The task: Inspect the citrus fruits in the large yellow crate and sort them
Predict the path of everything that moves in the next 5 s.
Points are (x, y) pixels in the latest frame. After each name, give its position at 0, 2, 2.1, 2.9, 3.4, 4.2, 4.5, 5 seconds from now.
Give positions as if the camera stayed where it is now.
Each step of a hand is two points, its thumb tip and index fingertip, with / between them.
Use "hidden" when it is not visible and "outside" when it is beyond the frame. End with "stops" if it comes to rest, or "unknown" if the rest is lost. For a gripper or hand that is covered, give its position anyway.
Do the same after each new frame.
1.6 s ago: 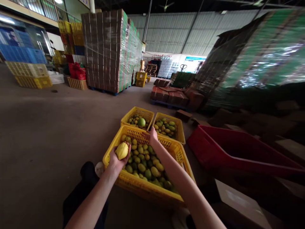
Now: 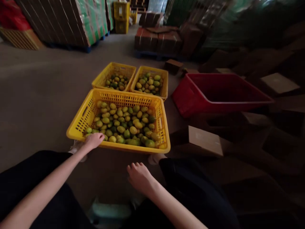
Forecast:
left hand: (105, 136)/(104, 139) (112, 135)/(106, 127) (111, 134)/(107, 127) (113, 132)/(111, 121) (118, 142)/(113, 124) (117, 139)/(110, 120) (115, 138)/(109, 117) (113, 137)/(107, 118)
right hand: (128, 179)/(129, 171) (127, 141)/(130, 139) (126, 135)/(131, 135) (121, 138)/(127, 123) (122, 142)/(130, 124) (126, 137)/(133, 124) (121, 138)/(131, 123) (115, 140)/(128, 123)

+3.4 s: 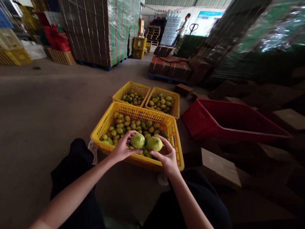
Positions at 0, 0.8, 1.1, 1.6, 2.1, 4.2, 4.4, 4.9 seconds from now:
ridged yellow-green lemon: (138, 141) (139, 139) (138, 136) (137, 135) (137, 138) (137, 137) (131, 131) (137, 139)
blemished green lemon: (154, 144) (154, 143) (153, 141) (151, 141) (151, 143) hidden (158, 138) (150, 143)
left hand: (143, 151)/(138, 135) (144, 147)/(141, 130) (144, 146)/(138, 128) (143, 145)/(136, 129) (142, 149)/(137, 131) (142, 144)/(136, 132) (138, 139)/(129, 127) (142, 146)/(138, 133)
right hand: (150, 151)/(154, 136) (151, 147)/(159, 137) (147, 148)/(157, 136) (143, 148)/(153, 136) (144, 149)/(155, 137) unknown

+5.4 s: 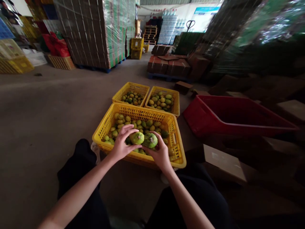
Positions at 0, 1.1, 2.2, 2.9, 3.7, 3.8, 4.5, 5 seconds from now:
ridged yellow-green lemon: (137, 138) (124, 135) (128, 138) (129, 137) (132, 139) (132, 139) (136, 135) (136, 133)
blemished green lemon: (150, 141) (147, 144) (142, 141) (142, 139) (143, 138) (143, 138) (150, 138) (150, 138)
left hand: (141, 145)/(138, 131) (121, 124)/(127, 129) (126, 123)/(132, 131) (125, 124)/(131, 129) (129, 129)/(135, 135) (130, 129)/(135, 136) (139, 142)/(134, 130) (134, 132)/(133, 129)
right hand: (141, 145)/(149, 132) (137, 150)/(150, 137) (136, 148)/(146, 136) (137, 148)/(145, 135) (146, 138)/(148, 138) (146, 137)/(148, 138) (143, 142)/(150, 131) (151, 139)/(152, 134)

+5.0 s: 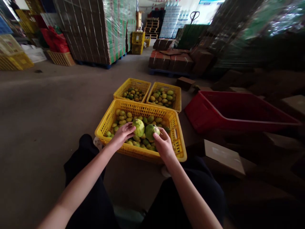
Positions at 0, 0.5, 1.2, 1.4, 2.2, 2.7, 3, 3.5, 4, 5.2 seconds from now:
ridged yellow-green lemon: (138, 128) (132, 129) (131, 122) (130, 122) (131, 122) (128, 122) (129, 127) stops
blemished green lemon: (152, 132) (151, 133) (145, 126) (143, 126) (143, 122) (147, 126) (148, 131) (148, 127) stops
left hand: (136, 127)/(136, 124) (130, 122)/(138, 122) (127, 116)/(130, 112) (127, 117)/(129, 113) (128, 119)/(131, 114) (125, 114)/(130, 115) (129, 115)/(131, 120) (126, 118)/(128, 117) stops
right hand: (153, 133)/(154, 129) (155, 125)/(147, 127) (149, 118)/(148, 118) (148, 119)/(146, 119) (148, 117)/(144, 119) (151, 116)/(146, 119) (151, 117)/(146, 124) (151, 119)/(148, 119) stops

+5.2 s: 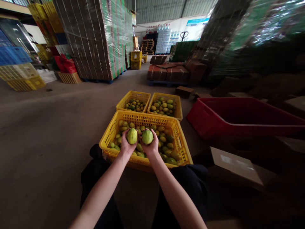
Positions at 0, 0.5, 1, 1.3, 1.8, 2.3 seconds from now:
ridged yellow-green lemon: (132, 136) (131, 138) (134, 146) (129, 133) (139, 148) (131, 130)
blemished green lemon: (147, 137) (149, 138) (153, 145) (149, 135) (156, 140) (164, 153)
left hand: (129, 130)/(129, 129) (129, 130)/(129, 129) (134, 131)/(134, 137) (127, 129)/(129, 124) (137, 143)/(142, 142) (128, 124)/(127, 126)
right hand: (150, 129)/(148, 129) (151, 128)/(149, 130) (154, 132)/(151, 138) (152, 128)/(148, 127) (157, 134)/(154, 133) (163, 145)/(162, 145)

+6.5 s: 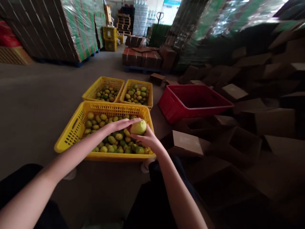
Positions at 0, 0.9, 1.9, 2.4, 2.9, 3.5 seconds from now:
large pale yellow-green lemon: (138, 127) (166, 123) (117, 145) (122, 139) (118, 137) (116, 137)
small yellow lemon: hidden (143, 143) (102, 145) (106, 136) (102, 135) (103, 134)
left hand: (137, 119)/(134, 129) (144, 144)/(139, 143) (106, 151)/(106, 138) (101, 137)/(112, 127) (101, 125)/(107, 130) (102, 127)/(102, 127)
right hand: (131, 134)/(135, 125) (156, 124)/(160, 123) (111, 153)/(118, 136) (118, 142)/(124, 128) (120, 131)/(116, 134) (117, 134)/(119, 132)

